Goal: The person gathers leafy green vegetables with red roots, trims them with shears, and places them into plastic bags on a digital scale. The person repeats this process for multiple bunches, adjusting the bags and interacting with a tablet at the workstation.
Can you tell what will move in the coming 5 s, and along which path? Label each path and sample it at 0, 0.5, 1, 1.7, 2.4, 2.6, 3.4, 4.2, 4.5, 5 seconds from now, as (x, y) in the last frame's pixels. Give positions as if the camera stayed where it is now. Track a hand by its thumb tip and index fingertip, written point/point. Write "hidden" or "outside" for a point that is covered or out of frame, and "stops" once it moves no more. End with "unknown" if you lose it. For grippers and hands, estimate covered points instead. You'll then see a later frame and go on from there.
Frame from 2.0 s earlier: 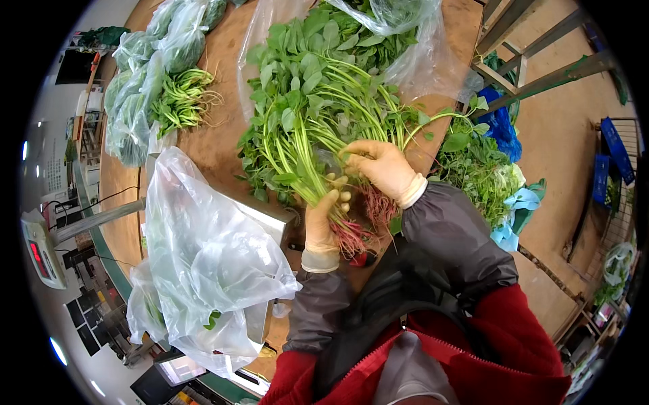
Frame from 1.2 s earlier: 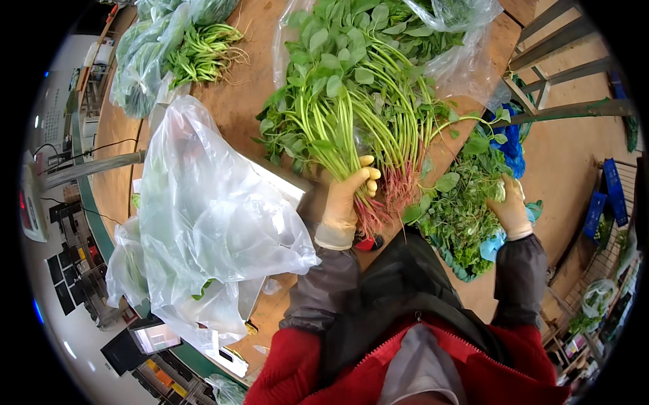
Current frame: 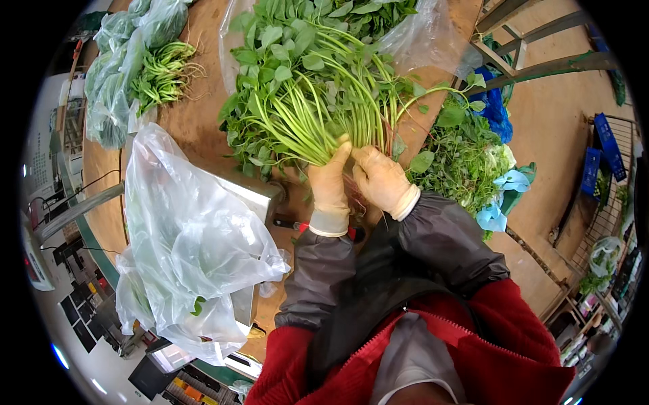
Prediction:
bunch of leafy greens with red roots: (297, 124) (293, 131) (287, 133) (286, 134) (300, 116) (299, 127) (295, 130) (313, 114) (317, 113) (313, 107)
left hand: (346, 148)/(338, 137) (336, 155)/(329, 143) (325, 162)/(321, 150) (330, 163)/(326, 147) (347, 147)/(339, 136) (343, 153)/(338, 145) (343, 158)/(342, 150) (355, 148)/(345, 134) (358, 148)/(348, 136) (344, 142)/(335, 128)
right hand: (361, 165)/(356, 148) (356, 114)/(357, 105) (332, 139)/(346, 126) (379, 147)/(377, 144) (374, 133)/(380, 113) (428, 153)/(424, 144) (447, 168)/(451, 164) (362, 76)/(356, 84) (496, 131)/(493, 126) (344, 154)/(351, 132)

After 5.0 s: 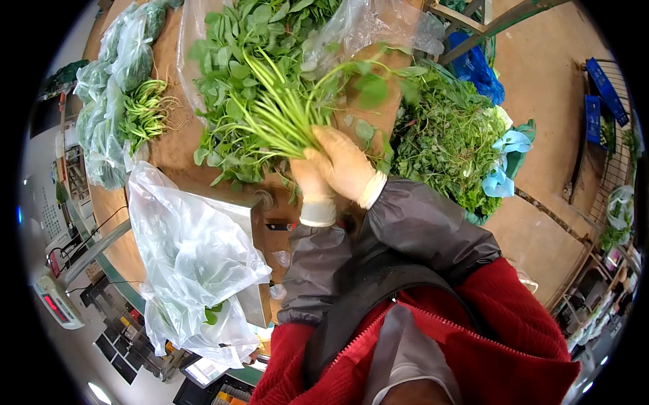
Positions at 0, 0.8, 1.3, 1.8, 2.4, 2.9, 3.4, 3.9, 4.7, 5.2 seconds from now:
bunch of leafy greens with red roots: (276, 113) (269, 136) (257, 139) (257, 145) (269, 140) (256, 133) (230, 143) (324, 159) (412, 345) (169, 265)
large translucent plastic bag: (196, 258) (196, 258) (196, 258) (196, 258) (196, 258) (196, 258) (196, 258) (196, 258) (186, 246) (140, 207)
left hand: (314, 139)/(304, 127) (297, 174)/(299, 148) (266, 199)/(279, 158) (278, 201)/(289, 160) (303, 192)/(310, 161) (269, 200)/(280, 155) (262, 216)/(273, 171) (382, 253)/(400, 226) (178, 313)/(163, 317) (134, 319)/(128, 321)
right hand: (312, 151)/(316, 128) (303, 124)/(298, 118) (273, 140)/(280, 139) (275, 144)/(269, 137) (293, 143)/(275, 117) (357, 153)/(338, 138) (481, 153)/(479, 125) (362, 203)/(315, 183) (327, 350)/(317, 350) (144, 248)/(139, 241)

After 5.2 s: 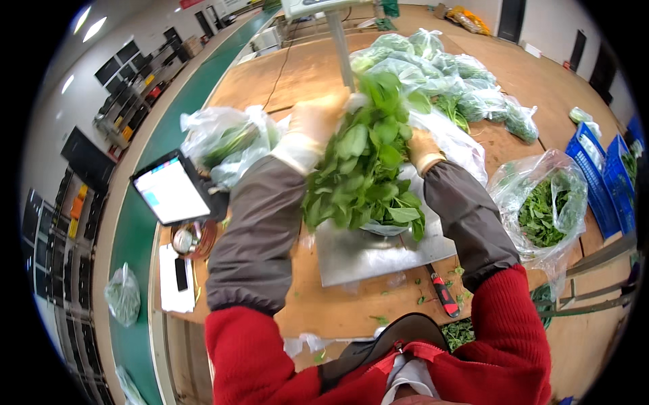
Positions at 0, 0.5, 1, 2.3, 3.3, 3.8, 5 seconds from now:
bunch of leafy greens with red roots: (370, 162) (361, 154) (373, 170) (387, 157) (412, 147) (400, 145) (392, 144)
large translucent plastic bag: (436, 142) (349, 142) (363, 153) stops
left hand: (345, 110)/(344, 99) (247, 143)/(249, 134) (234, 181)/(231, 160) (397, 209)/(407, 199) (430, 157)/(433, 141) (430, 157)/(430, 141) (296, 245)/(311, 240)
right hand: (398, 138)/(398, 132) (387, 122)/(393, 122) (437, 162)/(437, 169) (413, 143)/(416, 144) (419, 129)/(424, 130) unknown

